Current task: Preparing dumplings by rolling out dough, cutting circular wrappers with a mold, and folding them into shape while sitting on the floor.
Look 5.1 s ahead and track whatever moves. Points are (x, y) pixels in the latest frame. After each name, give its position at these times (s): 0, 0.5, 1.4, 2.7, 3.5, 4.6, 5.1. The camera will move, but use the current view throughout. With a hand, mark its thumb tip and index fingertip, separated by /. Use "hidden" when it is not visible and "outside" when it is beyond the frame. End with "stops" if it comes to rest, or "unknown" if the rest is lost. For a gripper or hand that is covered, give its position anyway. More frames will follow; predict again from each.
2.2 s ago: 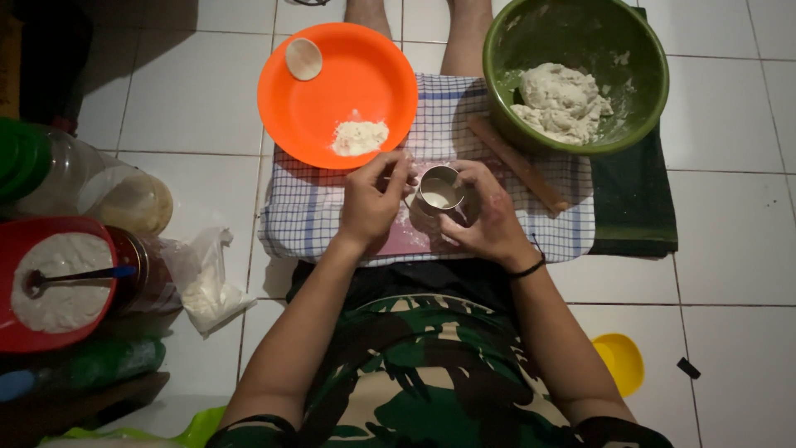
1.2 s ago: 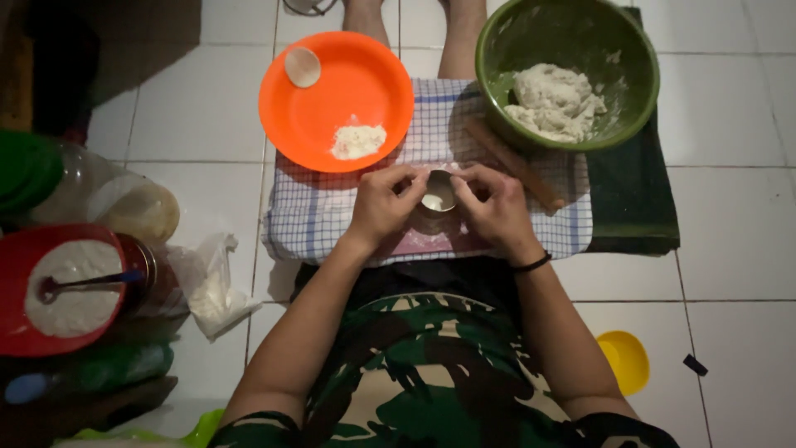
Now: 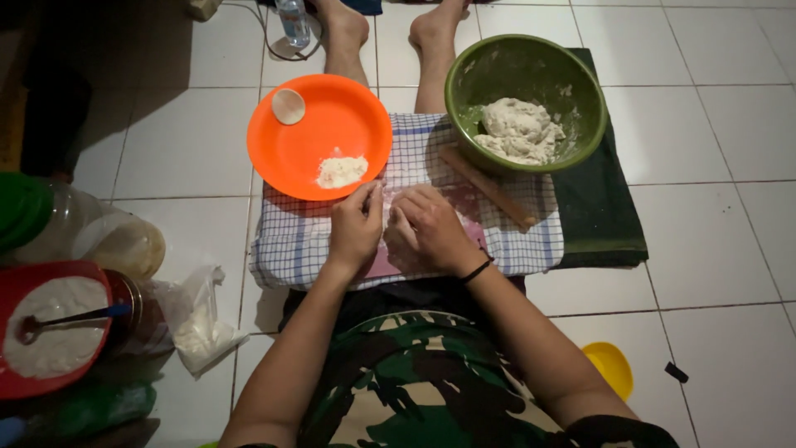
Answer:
small scrap of dough trimmings: hidden hidden (430, 231) (408, 184) (409, 197) (406, 201) (403, 206)
left hand: (382, 189)/(388, 184) (380, 187)/(387, 183) (386, 195)/(390, 191) (413, 224)/(404, 191) (409, 210)/(416, 206) (405, 192)/(405, 188) (403, 218)/(409, 190)
right hand: (392, 211)/(393, 215) (391, 202)/(393, 208) (401, 179)/(417, 140) (427, 173)/(422, 172) (406, 216)/(410, 173) (404, 226)/(399, 176) (401, 228)/(403, 191)

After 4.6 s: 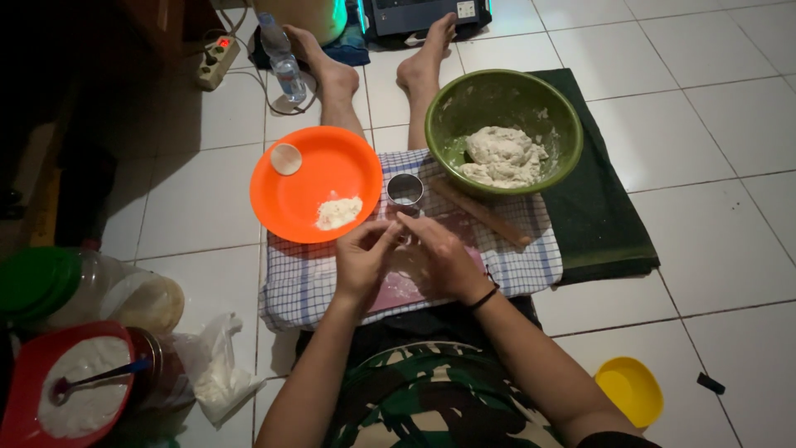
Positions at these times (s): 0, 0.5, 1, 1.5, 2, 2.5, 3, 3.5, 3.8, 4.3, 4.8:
round dough wrapper: (415, 262) (415, 262) (415, 262) (415, 262) (415, 262) (415, 262) (407, 259) (358, 215) (318, 155) (317, 138) (316, 146)
small scrap of dough trimmings: (404, 234) (404, 239) (396, 239) (414, 251) (433, 232) (420, 227) hidden hidden hidden hidden hidden
left hand: (403, 226)/(403, 222) (405, 251)/(408, 223) (408, 248)/(400, 250) (411, 257)/(412, 249) (409, 244)/(412, 233) (397, 235)/(402, 225) (403, 245)/(406, 231) (374, 215)/(376, 205) (318, 157)/(317, 152) (316, 144)/(308, 142) (312, 143)/(307, 135)
right hand: (407, 257)/(395, 212) (402, 260)/(401, 225) (401, 252)/(390, 229) (411, 254)/(404, 246) (432, 233)/(430, 225) (413, 259)/(414, 245) (416, 248)/(400, 237) (423, 237)/(422, 221) (421, 238)/(419, 225) stops

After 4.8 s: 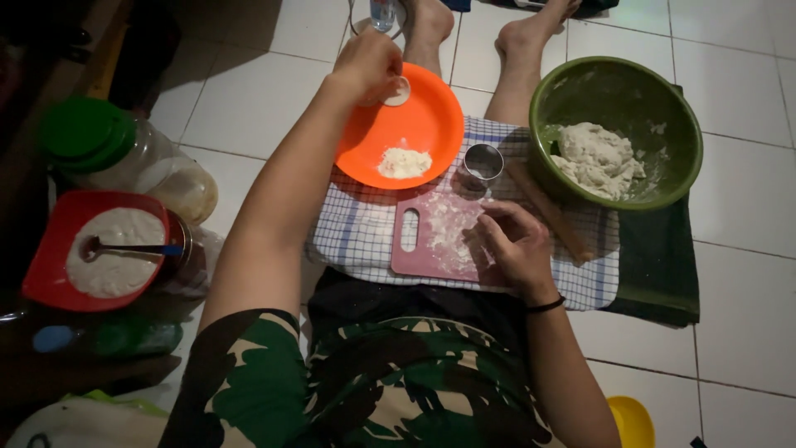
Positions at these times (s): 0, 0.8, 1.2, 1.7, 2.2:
left hand: (395, 86)/(392, 75) (482, 71)/(479, 68) (591, 167)/(578, 149) (591, 151)/(579, 147) (588, 145)/(580, 142)
right hand: (483, 224)/(484, 211) (577, 198)/(579, 190) (613, 151)/(615, 159) (597, 152)/(604, 154) (612, 154)/(614, 162)

